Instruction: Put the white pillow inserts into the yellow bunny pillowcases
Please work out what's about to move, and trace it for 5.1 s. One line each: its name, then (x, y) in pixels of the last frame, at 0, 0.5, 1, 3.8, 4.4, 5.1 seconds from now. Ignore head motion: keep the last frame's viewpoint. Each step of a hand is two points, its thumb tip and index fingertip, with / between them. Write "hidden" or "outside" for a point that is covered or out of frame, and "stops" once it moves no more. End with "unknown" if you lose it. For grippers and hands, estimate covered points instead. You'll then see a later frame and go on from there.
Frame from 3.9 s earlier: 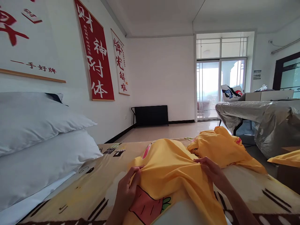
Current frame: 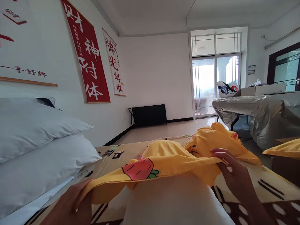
yellow bunny pillowcase: (162, 162) (162, 175) (157, 164) (160, 148) stops
white pillow insert: (171, 201) (171, 201) (171, 201) (174, 172) (166, 173) (163, 176)
right hand: (217, 160)/(213, 159) (215, 157)/(213, 161) (203, 145)/(202, 149) (204, 161)/(210, 169) (183, 180)/(181, 191) (173, 189)/(178, 199)

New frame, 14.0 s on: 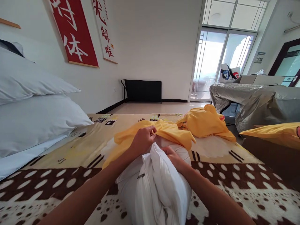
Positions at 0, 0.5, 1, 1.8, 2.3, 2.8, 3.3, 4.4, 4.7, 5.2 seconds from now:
yellow bunny pillowcase: (155, 133) (160, 131) (148, 141) (156, 136) (154, 132) (161, 130) (161, 130) (165, 126) (168, 122) (173, 119)
white pillow insert: (155, 182) (155, 172) (157, 188) (154, 175) (155, 162) (158, 157) (159, 166) (167, 148) (169, 144) (177, 140)
left hand: (156, 135)/(156, 136) (166, 136)/(161, 135) (159, 155)/(163, 146) (156, 143)/(157, 137) (161, 138)/(165, 135) (149, 135)/(151, 138) (155, 148)/(151, 147) (155, 141)/(157, 135) (148, 143)/(149, 142) (166, 133)/(166, 130)

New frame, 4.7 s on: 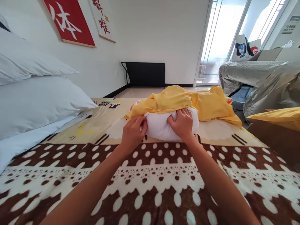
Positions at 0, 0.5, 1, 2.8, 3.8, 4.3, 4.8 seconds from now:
yellow bunny pillowcase: (164, 101) (171, 99) (160, 102) (141, 78) hidden hidden hidden
white pillow insert: (166, 125) (176, 121) (165, 122) (154, 106) (172, 117) (100, 77) (156, 104)
left hand: (145, 122)/(146, 122) (163, 114)/(164, 111) (147, 119)/(147, 118) (117, 108)/(113, 106) unknown
right hand: (173, 115)/(174, 114) (186, 115)/(187, 111) (170, 119)/(172, 110) (165, 119)/(183, 98) (146, 138)/(141, 128) (1, 115)/(3, 122) (100, 113)/(104, 111)

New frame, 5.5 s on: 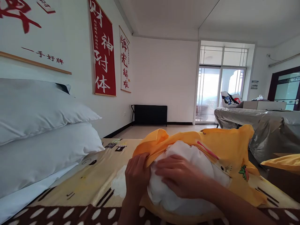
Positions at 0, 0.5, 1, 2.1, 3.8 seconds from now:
yellow bunny pillowcase: (206, 156) (202, 163) (190, 160) (195, 154) (191, 160)
white pillow insert: (185, 178) (191, 202) hidden (193, 183) (183, 179)
left hand: (146, 161)/(149, 157) (149, 167)/(153, 164) (156, 170)/(164, 169) (163, 166)/(168, 162) (140, 155)/(141, 152)
right hand: (165, 177)/(159, 174) (159, 216)/(159, 184) unknown

